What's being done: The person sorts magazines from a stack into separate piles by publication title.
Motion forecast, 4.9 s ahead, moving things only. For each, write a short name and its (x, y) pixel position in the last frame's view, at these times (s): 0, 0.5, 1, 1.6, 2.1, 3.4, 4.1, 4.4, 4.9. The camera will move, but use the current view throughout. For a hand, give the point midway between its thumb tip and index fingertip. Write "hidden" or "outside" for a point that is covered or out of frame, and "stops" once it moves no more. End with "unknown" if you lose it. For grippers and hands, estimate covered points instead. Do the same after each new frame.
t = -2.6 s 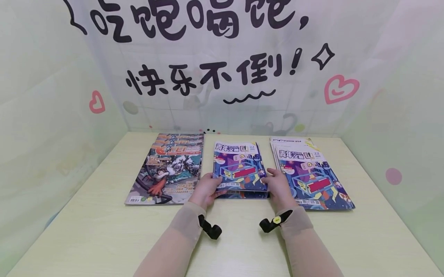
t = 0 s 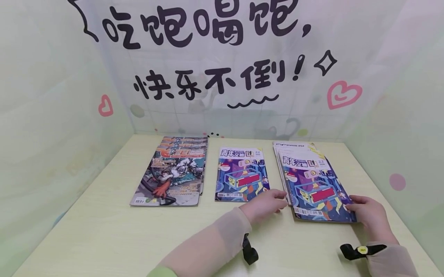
left hand: (280, 197) (243, 178) (219, 173) (214, 174) (215, 174) (216, 178) (215, 179) (213, 178) (212, 176)
right hand: (340, 199) (308, 174) (258, 172) (256, 176) (256, 177) (256, 176) (259, 177) stops

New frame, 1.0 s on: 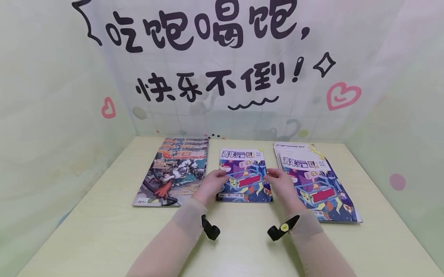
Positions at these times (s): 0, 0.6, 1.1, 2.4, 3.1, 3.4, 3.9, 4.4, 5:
purple illustrated Youth Digest magazine: (243, 175) (243, 174) (243, 174) (243, 173) (243, 172) (243, 172) (243, 172) (243, 172) (250, 166)
right hand: (259, 173) (256, 176) (257, 177) (257, 176) (259, 178) (259, 179) (260, 179) (260, 178) (271, 174)

